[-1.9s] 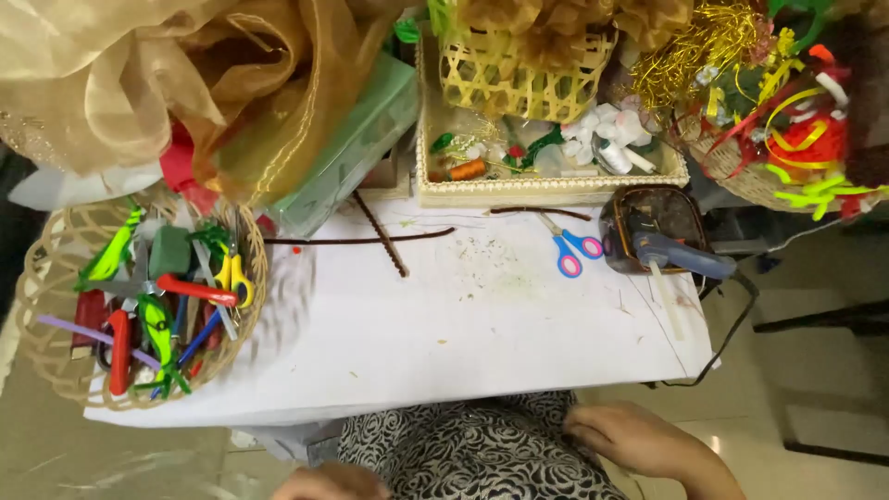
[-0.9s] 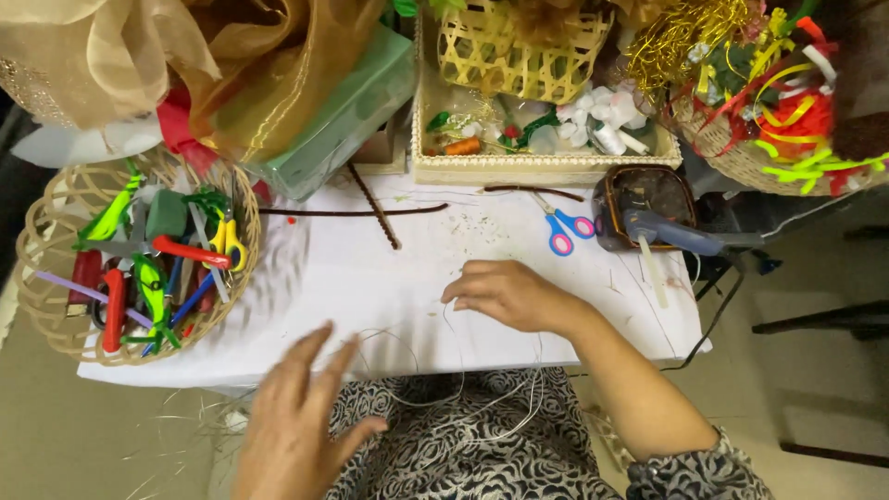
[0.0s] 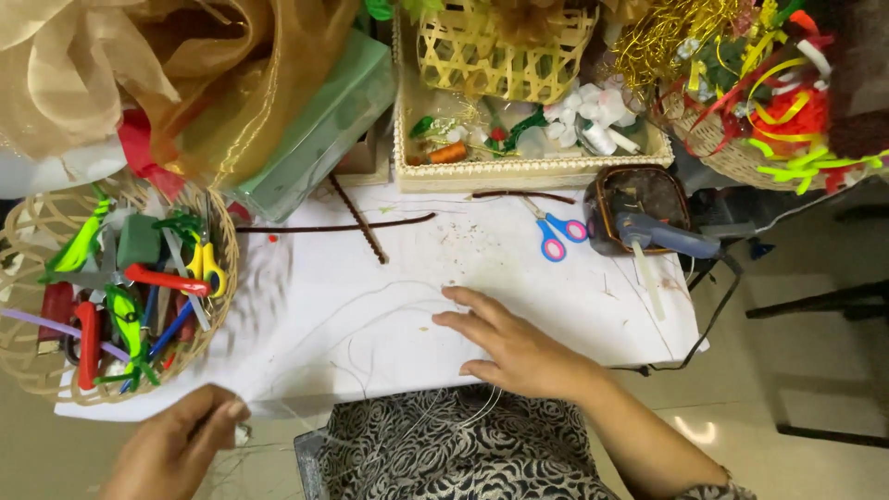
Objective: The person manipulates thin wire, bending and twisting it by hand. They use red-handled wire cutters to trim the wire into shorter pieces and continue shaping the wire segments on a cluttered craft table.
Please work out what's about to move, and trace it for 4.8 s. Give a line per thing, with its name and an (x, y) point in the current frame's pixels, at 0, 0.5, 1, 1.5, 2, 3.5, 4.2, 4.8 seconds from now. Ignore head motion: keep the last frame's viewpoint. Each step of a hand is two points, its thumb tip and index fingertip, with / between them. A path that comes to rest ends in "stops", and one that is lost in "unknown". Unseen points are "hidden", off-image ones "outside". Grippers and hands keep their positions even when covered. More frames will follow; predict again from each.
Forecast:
thin silver wire: (364, 340) (379, 311) (416, 353) (308, 372) (291, 361) (310, 339) (315, 354) (310, 307)
left hand: (233, 410)/(246, 424) (261, 481)/(290, 456) (390, 367)/(392, 360) (214, 474)/(138, 399) (136, 421)/(65, 356) (271, 301)/(294, 257) (296, 296)/(328, 228) (284, 258)/(315, 227)
right hand: (465, 371)/(438, 319) (513, 274)/(482, 256) (423, 366)/(408, 283) (455, 289)/(434, 294) (462, 271)/(446, 276) (414, 295)/(414, 289) (351, 282)/(353, 285) (386, 163)/(386, 172)

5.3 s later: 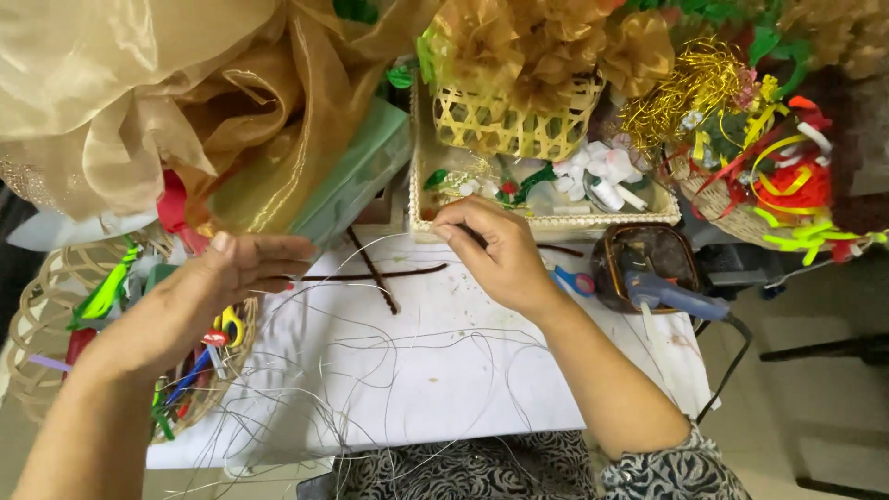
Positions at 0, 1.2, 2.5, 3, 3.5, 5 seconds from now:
thin silver wire: (354, 340) (326, 361) (328, 369) (325, 375) (341, 376) (393, 383)
left hand: (231, 238)/(309, 246) (277, 308)/(295, 290) (228, 283)/(255, 277) (165, 322)/(184, 310) (212, 326)/(249, 314) (313, 484)/(333, 450)
right hand: (438, 228)/(435, 231) (467, 285)/(452, 280) (457, 311)/(450, 314) (487, 292)/(480, 297) (511, 297)/(505, 301) (446, 199)/(445, 202)

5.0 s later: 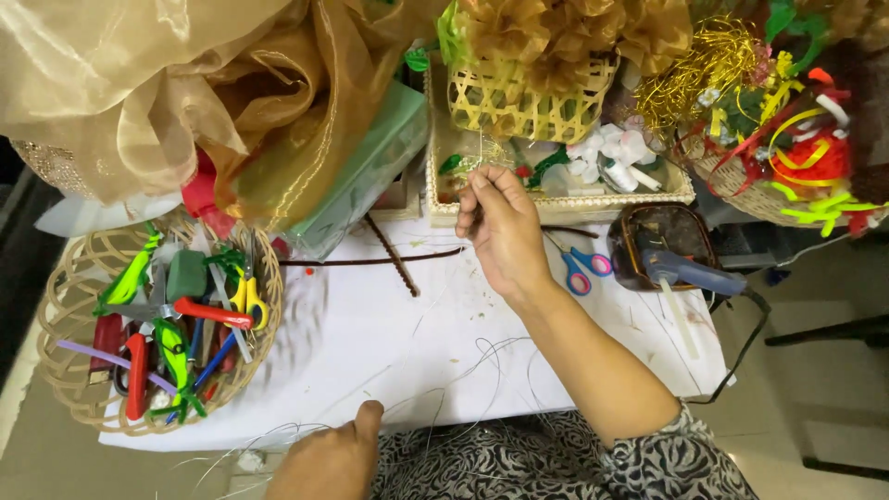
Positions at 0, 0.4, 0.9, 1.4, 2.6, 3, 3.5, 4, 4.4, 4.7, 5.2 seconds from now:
thin silver wire: (424, 361) (411, 350) (397, 336) (425, 281) (443, 235) (421, 225) (421, 245) (414, 258) (417, 259) (421, 282) (357, 387)
left hand: (345, 462)/(363, 430) (362, 455)/(363, 434) (359, 418)/(368, 378) (420, 271)/(444, 276) (442, 252)/(463, 224) (421, 237)/(437, 207) (420, 266)/(437, 242) (415, 296)/(420, 265) (416, 302)/(421, 272) (422, 322)/(433, 303) (415, 316)/(428, 323)
right hand: (474, 178)/(474, 181) (450, 113)/(449, 118) outside/(479, 8) (491, 44)/(480, 45) (542, 23)/(528, 32) (436, 131)/(432, 117) (432, 157)/(426, 140) (425, 77)/(427, 99) (423, 62)/(415, 98) (440, 63)/(437, 93) (239, 230)/(199, 210)

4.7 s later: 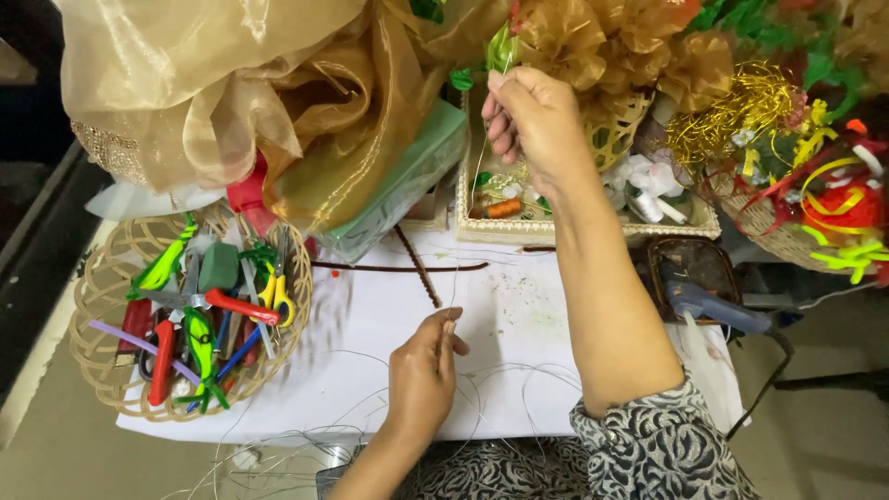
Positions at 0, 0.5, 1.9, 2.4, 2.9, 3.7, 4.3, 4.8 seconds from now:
thin silver wire: (454, 292) (378, 391) (368, 392) (432, 367) (444, 375) (461, 377) (455, 357) (471, 369)
red-handled wire cutters: (193, 306) (193, 306) (276, 247) (580, 280) (514, 324) (541, 326) (583, 292) (555, 300)
left hand: (449, 331)/(459, 314) (440, 325)/(452, 333) (441, 333)/(441, 312) (427, 313)/(441, 316) (440, 305)/(457, 308) (453, 315)/(469, 315) (453, 280)/(469, 285) (478, 310)/(491, 320)
right hand: (495, 85)/(489, 113) (297, 226)/(274, 204) (347, 292)/(353, 259) (577, 316)/(575, 327) (521, 360)/(532, 368) (535, 364)/(503, 324) (569, 349)/(550, 286) (543, 339)/(535, 318)

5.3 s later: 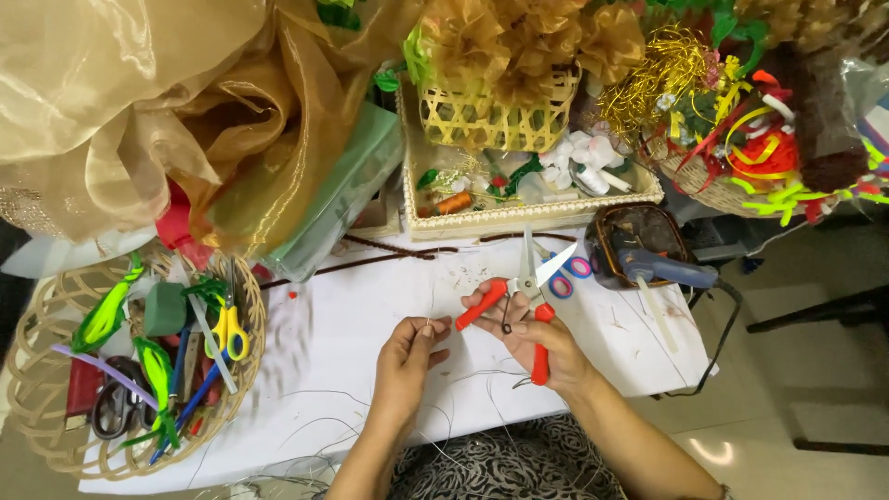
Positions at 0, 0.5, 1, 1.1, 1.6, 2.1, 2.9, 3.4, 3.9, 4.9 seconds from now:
thin silver wire: (428, 375) (424, 357) (427, 353) (428, 352) (429, 354) (432, 354) (428, 350) (426, 354) (410, 362) (416, 355)
red-handled wire cutters: (522, 292) (522, 299) (497, 303) (495, 301) (487, 302) (473, 316) (460, 315) (463, 331) (456, 342) (453, 346)
left hand: (428, 328)/(442, 329) (423, 327)/(438, 321) (428, 319)/(440, 307) (428, 316)/(440, 304) (431, 318)/(442, 304) (435, 313)/(445, 304) (430, 311)/(437, 308) (436, 323)/(424, 300) (405, 310)/(436, 267) (437, 340)/(461, 288)
right hand: (510, 324)/(515, 330) (516, 327)/(490, 291) (491, 322)/(473, 305) (489, 319)/(470, 304) (478, 320)/(466, 307) (458, 333)/(456, 321) (452, 346)/(459, 321) (459, 361)/(460, 355) (456, 364)/(451, 370) (449, 374)/(443, 376)

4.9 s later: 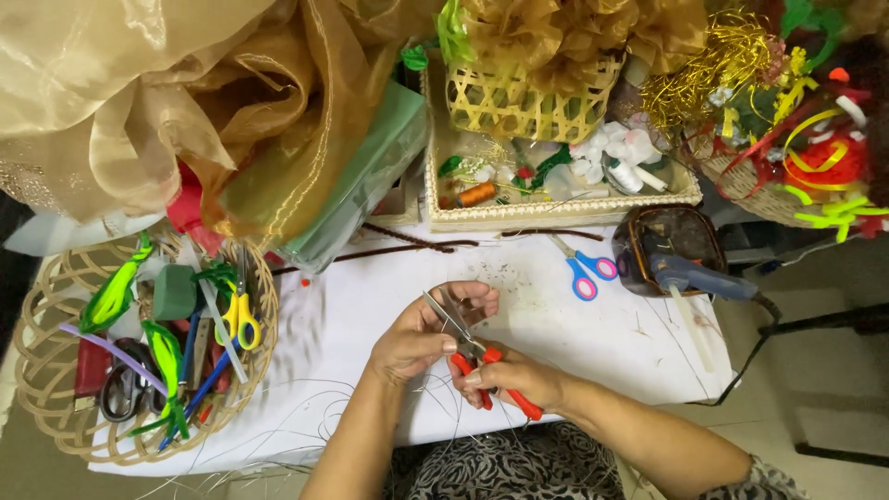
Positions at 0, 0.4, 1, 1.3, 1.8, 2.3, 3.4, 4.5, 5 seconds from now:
thin silver wire: (433, 361) (436, 360) (437, 355) (436, 357) (437, 333) (440, 329) (483, 286) (476, 291) (467, 291)
red-handled wire cutters: (471, 351) (473, 345) (471, 346) (478, 337) (509, 290) stops
left hand: (456, 347)/(483, 292) (466, 344)/(492, 291) (465, 347)/(486, 284) (466, 341)/(485, 277) (430, 289)/(447, 265) (446, 308)/(464, 297) (478, 328)/(502, 298) (475, 302)/(492, 282) (463, 295)/(480, 281)
right hand: (465, 380)/(458, 380) (460, 386)/(456, 378) (461, 381)/(468, 374) (469, 370)/(459, 355) (497, 324)/(517, 265) (495, 262)/(477, 252) (534, 165)/(520, 175) (488, 249)/(487, 245) (483, 244)/(481, 238)

